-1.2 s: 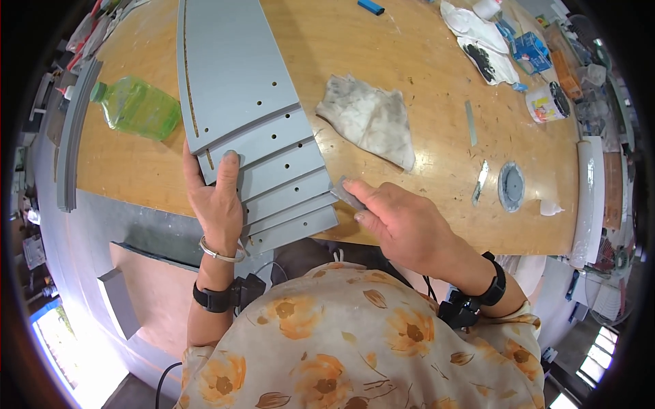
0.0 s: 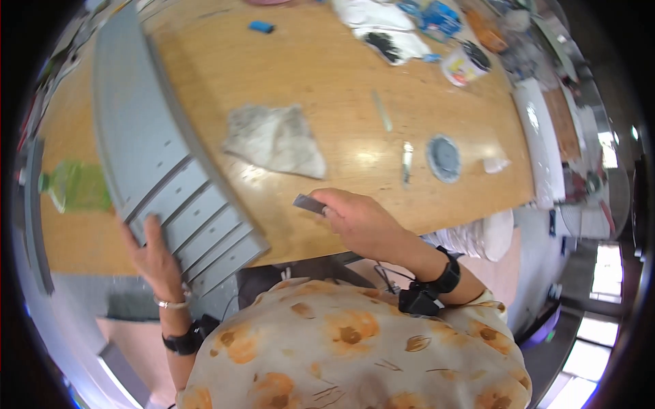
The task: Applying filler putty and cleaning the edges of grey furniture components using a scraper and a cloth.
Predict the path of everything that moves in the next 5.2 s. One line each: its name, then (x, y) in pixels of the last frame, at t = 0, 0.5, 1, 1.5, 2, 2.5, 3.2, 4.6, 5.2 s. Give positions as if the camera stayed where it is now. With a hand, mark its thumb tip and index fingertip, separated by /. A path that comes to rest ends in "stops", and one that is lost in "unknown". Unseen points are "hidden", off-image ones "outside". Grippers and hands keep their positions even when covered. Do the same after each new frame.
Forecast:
wide metal putty scraper: (315, 207) (445, 175) (442, 169) (438, 168) (427, 173) (423, 182) (422, 181) (280, 230) (267, 229)
round dish of grey putty: (444, 158) (444, 158) (444, 157) (444, 158) (429, 164) stops
left hand: (146, 217)/(130, 202) (135, 214)/(109, 203) (134, 208)/(107, 196) (134, 208)/(109, 196) (272, 246)/(278, 197) (407, 235)/(420, 209) (404, 225)/(414, 195) (154, 212)/(133, 195) (155, 212)/(149, 198)
right hand: (333, 211)/(316, 194) (451, 181)/(452, 173) (446, 176)/(445, 167) (443, 176)/(443, 167) (433, 180)/(432, 174) (429, 189)/(429, 181) (430, 189)/(428, 180) (298, 246)/(272, 222) (286, 243)/(262, 221)

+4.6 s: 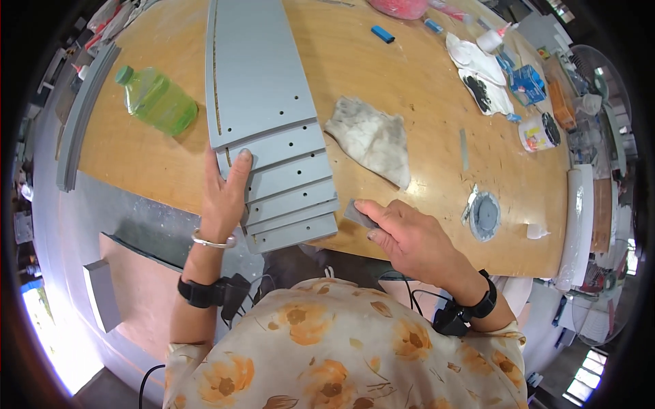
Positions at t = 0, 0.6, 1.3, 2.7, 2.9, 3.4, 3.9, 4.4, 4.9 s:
wide metal putty scraper: (362, 216) (349, 211) (350, 208) (344, 167) (399, 201) (436, 160) (447, 170) stops
left hand: (246, 150)/(224, 127) (248, 152)/(237, 138) (246, 151)/(238, 138) (237, 152)/(230, 138) (238, 154)/(229, 141) (231, 151)/(223, 140) (236, 155)/(230, 139) (242, 152)/(237, 144) (222, 152)/(216, 145)
right hand: (374, 236)/(360, 206) (363, 230)/(350, 202) (373, 224)/(357, 201) (324, 199)/(340, 142) (376, 212)/(382, 162) (436, 171)/(441, 153) (462, 148)/(467, 146) (457, 157)/(458, 150) (461, 225)/(462, 223)

